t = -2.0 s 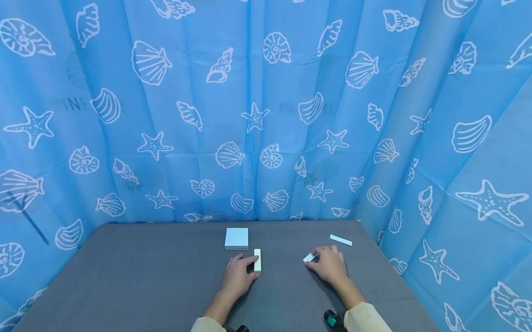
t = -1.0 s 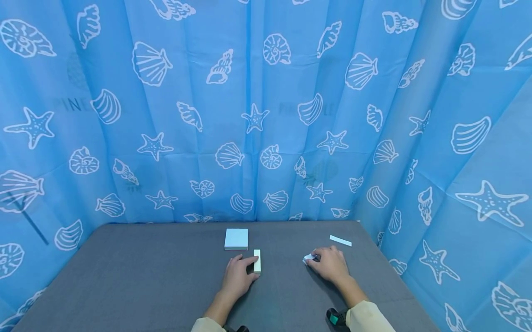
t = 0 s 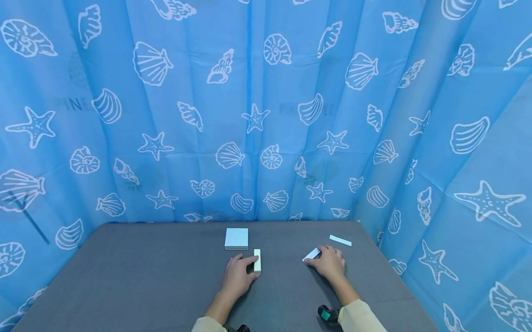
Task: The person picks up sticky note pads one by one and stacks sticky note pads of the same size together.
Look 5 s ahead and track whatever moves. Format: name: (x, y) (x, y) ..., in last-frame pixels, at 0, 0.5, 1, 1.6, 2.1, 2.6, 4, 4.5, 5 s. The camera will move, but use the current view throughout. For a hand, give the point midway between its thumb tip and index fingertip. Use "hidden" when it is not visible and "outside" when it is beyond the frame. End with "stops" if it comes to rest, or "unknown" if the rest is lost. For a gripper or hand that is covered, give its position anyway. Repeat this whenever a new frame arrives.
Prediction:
narrow light blue sticky note pad: (312, 255) (309, 251) (303, 250) (278, 251) (263, 257) (258, 259) stops
right hand: (318, 254) (314, 249) (309, 243) (285, 244) (270, 251) (265, 254) (264, 254) (277, 252) (312, 244)

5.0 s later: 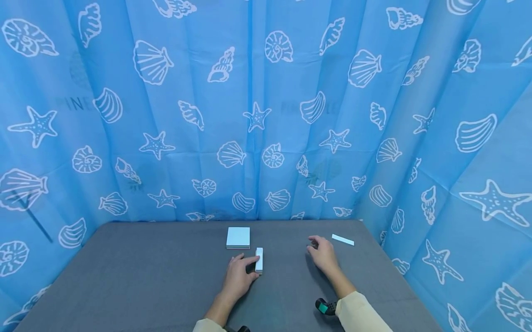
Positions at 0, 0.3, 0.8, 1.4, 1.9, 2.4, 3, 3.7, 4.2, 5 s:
narrow light blue sticky note pad: (343, 240) (343, 240) (343, 240) (330, 240) (319, 248) (317, 249) (316, 250) (316, 250) (316, 249) (313, 244)
right hand: (314, 243) (327, 243) (339, 244) (330, 247) (320, 253) (319, 254) (318, 254) (319, 254) (322, 248) (319, 243)

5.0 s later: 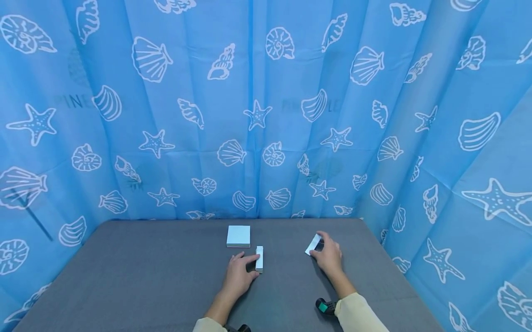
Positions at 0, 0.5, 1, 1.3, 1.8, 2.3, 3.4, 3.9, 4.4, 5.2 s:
narrow light blue sticky note pad: (313, 243) (309, 242) (296, 242) (285, 247) (268, 253) (262, 254) stops
left hand: (263, 265) (264, 265) (264, 265) (263, 264) (264, 263) (264, 261) (262, 269) (263, 269) (261, 253) (262, 259)
right hand: (320, 242) (315, 239) (303, 238) (292, 243) (275, 248) (270, 251) (267, 268) (266, 269) (266, 270) (265, 265)

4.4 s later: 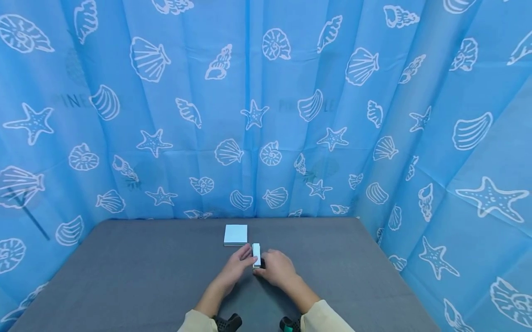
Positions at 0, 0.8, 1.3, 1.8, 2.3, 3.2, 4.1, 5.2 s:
left hand: (258, 251) (259, 258) (259, 265) (259, 268) (259, 270) (254, 261) (257, 254) (257, 265)
right hand: (263, 269) (262, 263) (262, 265) (263, 266) (264, 269) (272, 262) (268, 255) (266, 268)

